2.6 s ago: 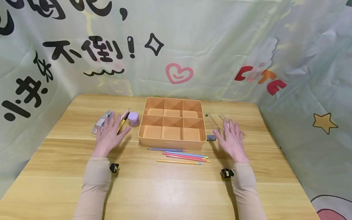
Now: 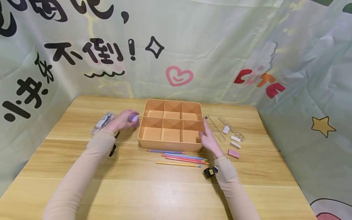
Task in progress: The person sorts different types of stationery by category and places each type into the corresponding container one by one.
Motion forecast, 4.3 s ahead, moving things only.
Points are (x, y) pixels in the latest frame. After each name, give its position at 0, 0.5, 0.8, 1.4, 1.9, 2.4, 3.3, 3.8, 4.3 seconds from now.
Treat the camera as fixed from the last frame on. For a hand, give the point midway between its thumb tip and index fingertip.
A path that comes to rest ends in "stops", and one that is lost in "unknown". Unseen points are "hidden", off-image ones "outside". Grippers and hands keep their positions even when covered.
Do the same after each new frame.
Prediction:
small purple cylindrical sharpener: (134, 120) (133, 119) (133, 114) (135, 105) (146, 103) (152, 105) (158, 110) stops
left hand: (139, 119) (137, 116) (136, 110) (139, 101) (150, 99) (157, 102) (162, 110) (162, 112) (161, 112)

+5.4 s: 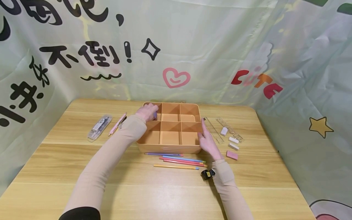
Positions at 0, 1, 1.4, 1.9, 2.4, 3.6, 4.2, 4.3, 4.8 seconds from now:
yellow and black pen: (121, 124) (121, 124) (121, 124) (121, 124) (121, 124) (121, 124) (117, 130) stops
left hand: (157, 115) (161, 110) (157, 108) (135, 107) (121, 118) (118, 133) (118, 135) stops

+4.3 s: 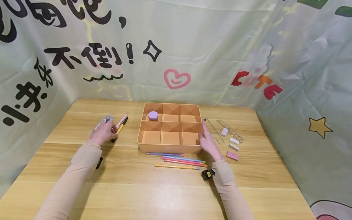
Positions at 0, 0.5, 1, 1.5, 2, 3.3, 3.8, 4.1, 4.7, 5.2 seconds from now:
yellow and black pen: (120, 129) (121, 130) (121, 129) (121, 126) (119, 121) (116, 113) (126, 118) (132, 123) (139, 130) (143, 132)
left hand: (119, 135) (120, 137) (120, 137) (120, 135) (118, 130) (112, 118) (122, 122) (127, 127) (137, 131) (142, 133)

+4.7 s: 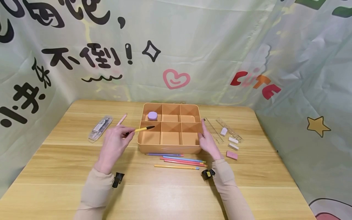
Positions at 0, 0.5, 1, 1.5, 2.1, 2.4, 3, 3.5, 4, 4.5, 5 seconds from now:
yellow and black pen: (139, 130) (143, 132) (145, 134) (145, 136) (146, 137) (147, 138) stops
pale pink pen: (121, 121) (121, 121) (121, 121) (121, 121) (121, 121) (121, 121) (121, 121) (121, 121) (121, 121) (121, 121) (116, 126)
left hand: (136, 132) (142, 134) (144, 135) (145, 137) (146, 138) (146, 140) (147, 141) (136, 131) (122, 133) (123, 134) (121, 135)

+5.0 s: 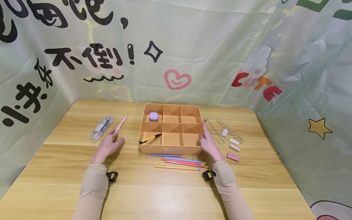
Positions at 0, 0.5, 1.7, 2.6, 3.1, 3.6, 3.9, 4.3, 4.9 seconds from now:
pale pink pen: (120, 125) (124, 133) (122, 126) (124, 120) (126, 119) (132, 123) (138, 127) (140, 131) (142, 133)
left hand: (122, 136) (120, 144) (120, 137) (122, 125) (122, 124) (127, 127) (134, 130) (138, 133) (142, 136)

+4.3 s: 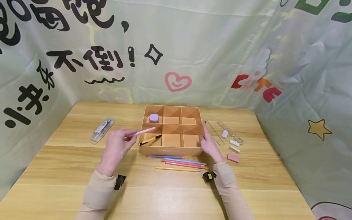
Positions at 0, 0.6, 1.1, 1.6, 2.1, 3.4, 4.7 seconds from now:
pale pink pen: (141, 132) (142, 135) (144, 137) (144, 138) (147, 139) stops
left hand: (138, 135) (142, 137) (145, 138) (145, 138) (145, 139) (151, 132) (151, 132)
right hand: (206, 128) (206, 128) (206, 128) (206, 128) (205, 128) (205, 128) (192, 150)

